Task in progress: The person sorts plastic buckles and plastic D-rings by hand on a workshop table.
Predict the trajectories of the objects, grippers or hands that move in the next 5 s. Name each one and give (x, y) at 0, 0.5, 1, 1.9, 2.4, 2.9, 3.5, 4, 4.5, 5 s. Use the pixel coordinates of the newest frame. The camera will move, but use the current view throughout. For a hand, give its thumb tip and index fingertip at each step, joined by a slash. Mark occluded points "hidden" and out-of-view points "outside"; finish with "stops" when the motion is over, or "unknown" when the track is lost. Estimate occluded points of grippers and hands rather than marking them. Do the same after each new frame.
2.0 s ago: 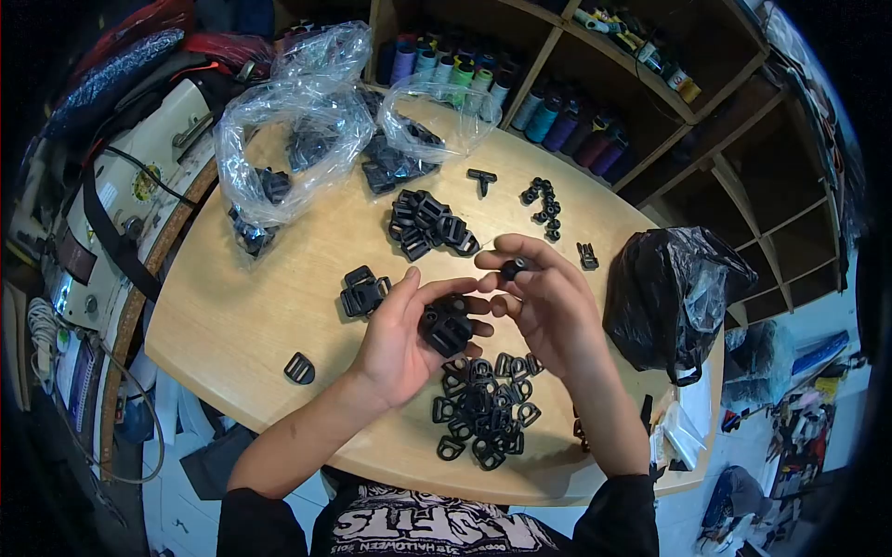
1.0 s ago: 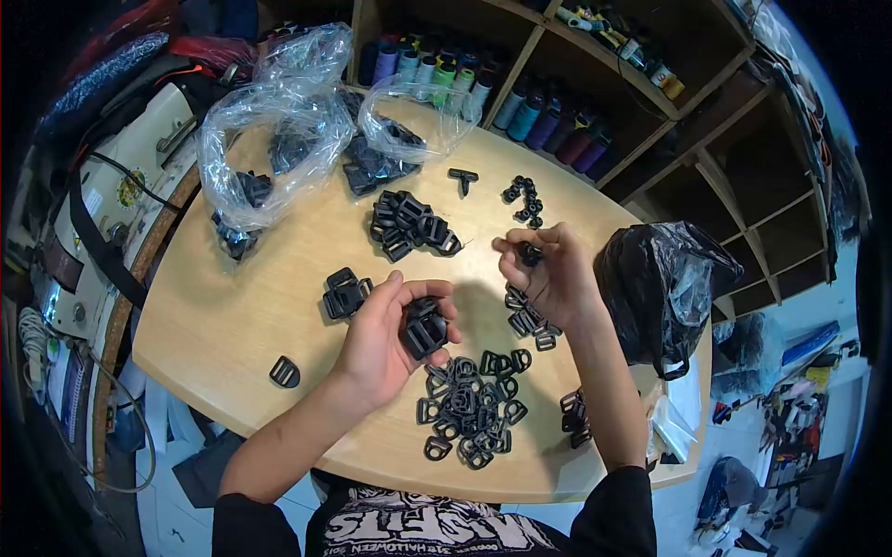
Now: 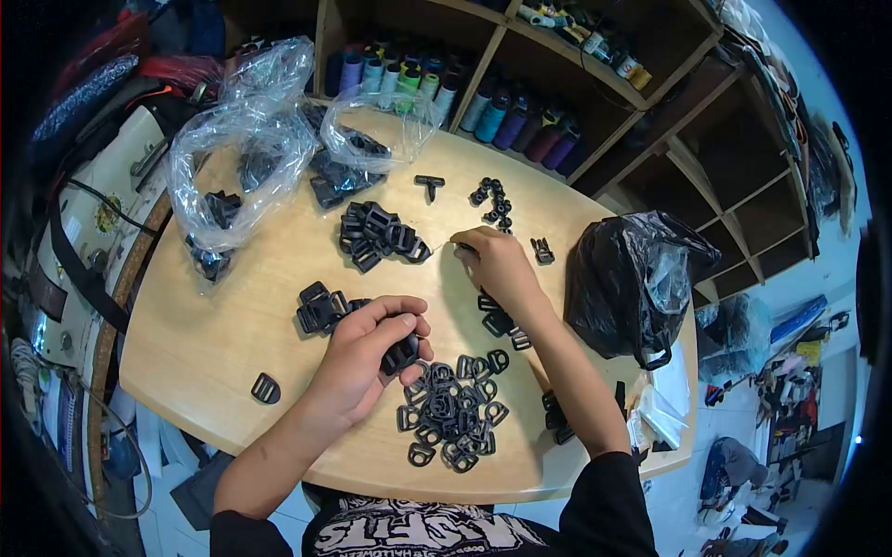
black ladder-lock buckle: (400, 355) (397, 346) (399, 352) (416, 362) (497, 350) (475, 355) (457, 342) (454, 295) (411, 279) (411, 279)
black ladder-lock buckle: hidden hidden hidden hidden (419, 347) (442, 343) (451, 345) (453, 298) (413, 282) (413, 282)
small round black stud: (464, 246) (467, 232) (470, 219) stops
left hand: (409, 317)/(423, 307) (372, 289)/(422, 296) (380, 294)/(425, 304) (395, 303)/(444, 308) (409, 328)/(442, 307) (439, 337)/(447, 322) (447, 364)/(450, 317) (441, 367)/(436, 308) (456, 388)/(462, 334) (460, 385)/(477, 347)
right hand: (460, 253)/(456, 240) (443, 253)/(445, 235) (433, 305)/(428, 291) (429, 393)/(435, 343) (481, 374)/(514, 332) (489, 370)/(491, 316) (465, 365)/(467, 319) (460, 306)/(459, 287) (425, 249)/(445, 224) (666, 276)/(667, 271)

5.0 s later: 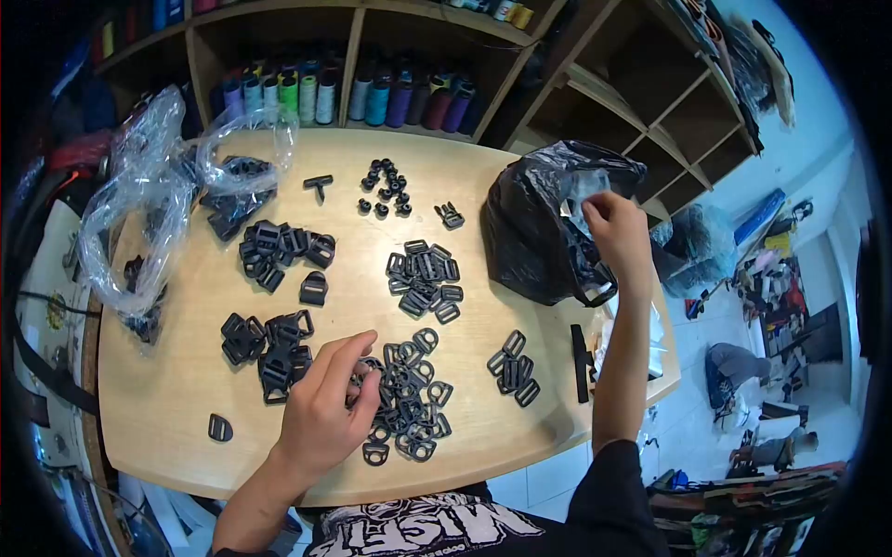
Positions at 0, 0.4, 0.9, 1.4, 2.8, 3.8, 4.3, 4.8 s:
handful of black plastic parts: hidden hidden hidden hidden (338, 340) (319, 362) (343, 367) (298, 349)
black T-shaped toggle: hidden hidden hidden hidden hidden hidden (326, 321) (479, 289)
left hand: (372, 378)/(372, 336) (374, 377)/(373, 338) (410, 379)/(419, 340) (568, 235)/(576, 223) (318, 288)/(376, 271) (291, 317)/(320, 307) (308, 332)/(340, 327) (273, 300)/(300, 323)
right hand: (583, 204)/(585, 199) (574, 252)/(577, 219) (558, 247)/(562, 215) (558, 240)/(568, 217) (367, 352)/(338, 307) (309, 374)/(297, 337) (331, 309)/(328, 311) (477, 261)/(465, 272)

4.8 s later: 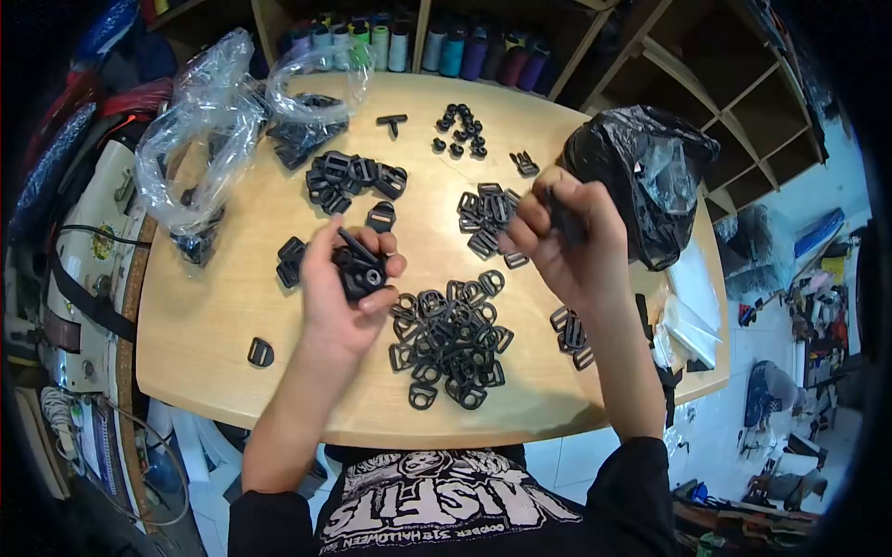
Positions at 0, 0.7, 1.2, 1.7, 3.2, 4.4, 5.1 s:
handful of black plastic parts: (358, 269) (340, 277) (307, 288) (310, 275) (257, 271) (262, 274) (269, 283)
black T-shaped toggle: (560, 216) hidden hidden hidden (582, 357) (576, 350) (420, 105)
black plastic D-ring: hidden (543, 362) (573, 337) (473, 368) hidden hidden hidden
left hand: (338, 217)/(365, 240) (318, 221)/(355, 238) (292, 226)/(303, 262) (291, 228)/(312, 243) (243, 230)/(259, 238) (241, 235)/(259, 241) (248, 238)/(269, 249)
right hand: (561, 187)/(547, 198) (519, 366)/(517, 357) (565, 332)/(566, 326) (476, 393)/(489, 358) (561, 373)/(608, 310) (562, 374)/(559, 331) (425, 106)/(413, 105)

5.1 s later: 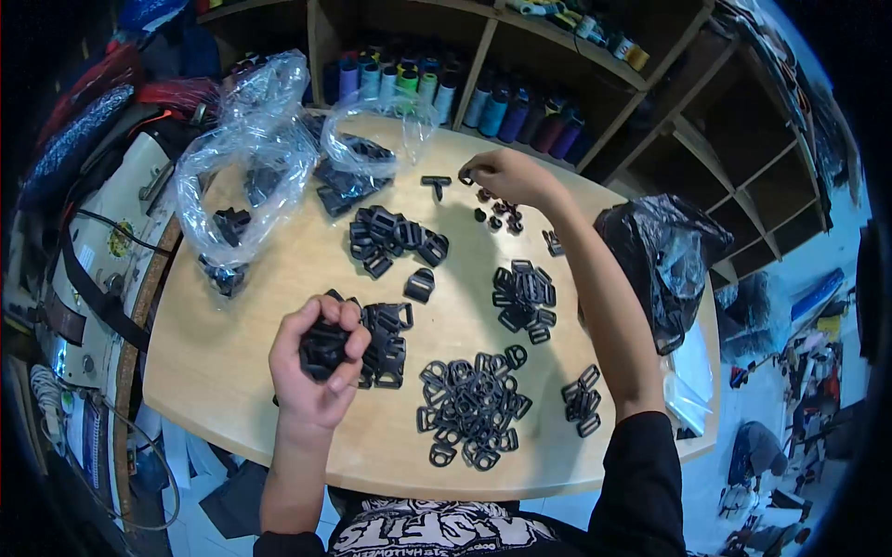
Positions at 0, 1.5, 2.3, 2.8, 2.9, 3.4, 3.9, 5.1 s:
handful of black plastic parts: (323, 348) (331, 343) (362, 351) (364, 359) (352, 356) (191, 387) (194, 405) (457, 420)
black T-shaped toggle: (470, 175) hidden (449, 172) stops
black triangular ring: hidden hidden (376, 304) (576, 280) (590, 304) (449, 311) (265, 351) (271, 341)
left hand: (304, 298)/(327, 316) (297, 296)/(349, 299) (332, 303)/(387, 302) (340, 306)/(396, 307) (326, 304)/(383, 303) (165, 360)/(183, 323) (173, 380)/(180, 342) (446, 392)/(475, 393)
right hand: (476, 179)/(462, 173) (424, 196)/(421, 190) (391, 296)/(389, 291) (593, 279)/(582, 272) (607, 305)/(602, 292) (472, 305)/(462, 292) (268, 336)/(274, 332) (469, 439)/(464, 415)

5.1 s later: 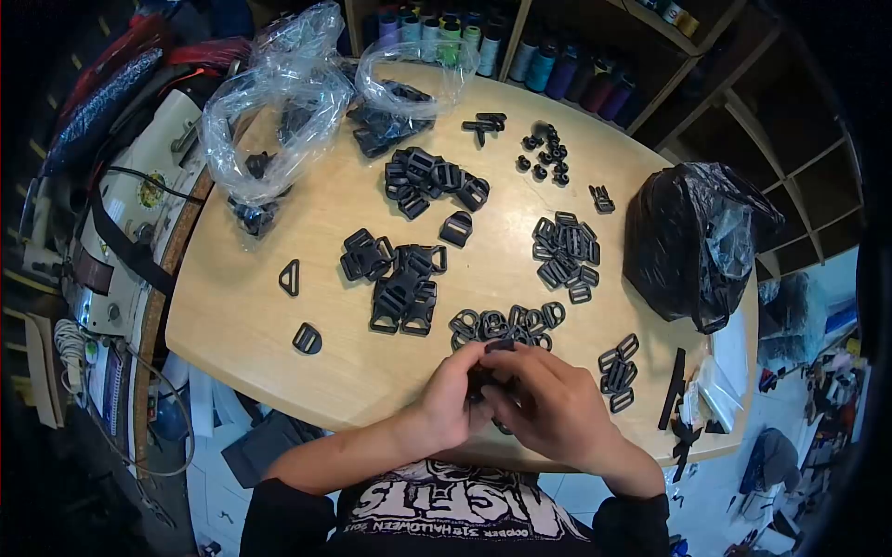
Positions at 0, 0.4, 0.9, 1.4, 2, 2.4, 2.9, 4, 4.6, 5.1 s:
handful of black plastic parts: (484, 376) (489, 370) (480, 356) (490, 373) (468, 359) (473, 369) (474, 375) (416, 483) (444, 467) (435, 370)
black ladder-lock buckle: (499, 348) (529, 362) (550, 330) (545, 325) (520, 363) (521, 379) (557, 345) (305, 339) stops
left hand: (475, 344)/(506, 347) (484, 329)/(526, 337) (476, 314)/(513, 332) (505, 332)/(529, 340) (507, 362)/(510, 359) (511, 372)/(512, 373) (508, 373)/(515, 379) (449, 501)/(457, 482) (472, 490)/(484, 472) (418, 310)/(484, 313)
right hand: (493, 397)/(490, 368) (553, 356)/(534, 326) (569, 337)/(566, 311) (545, 360)/(548, 342) (541, 379)/(539, 336) (518, 406)/(520, 353) (555, 366)/(571, 319) (299, 363)/(308, 327) (393, 373)/(385, 358) (459, 397)/(461, 345)

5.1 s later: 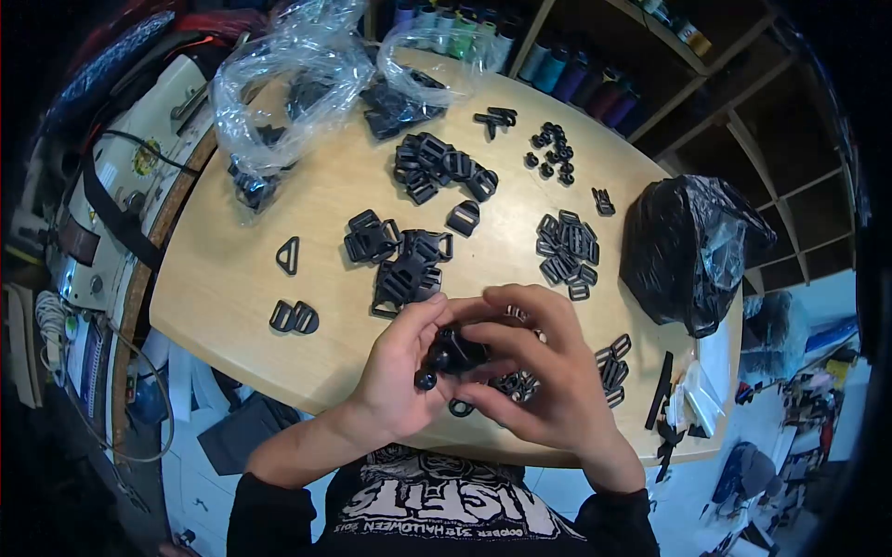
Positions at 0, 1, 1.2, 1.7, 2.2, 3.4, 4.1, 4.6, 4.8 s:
handful of black plastic parts: (446, 356) (448, 350) (453, 351) (466, 360) (469, 358) (468, 338) (471, 344) (471, 343) (477, 356)
black plastic D-ring: hidden (473, 348) (476, 350) (492, 359) (500, 358) (547, 434) (537, 285) (543, 299) (543, 299)
left hand: (432, 294)/(498, 301) (437, 296)/(488, 304) (442, 300)/(492, 306) (461, 314)/(513, 318) (462, 318)/(510, 321) (453, 293)/(504, 299) (458, 300)/(503, 310) (457, 298)/(502, 308) (460, 310)/(505, 319)
right hand: (474, 384)/(481, 330) (549, 352)/(554, 340) (558, 338)/(567, 320) (518, 389)/(513, 360) (520, 376)/(518, 347) (546, 452)/(551, 438) (510, 332)/(530, 284) (530, 341)/(550, 311) (512, 393)/(538, 346)

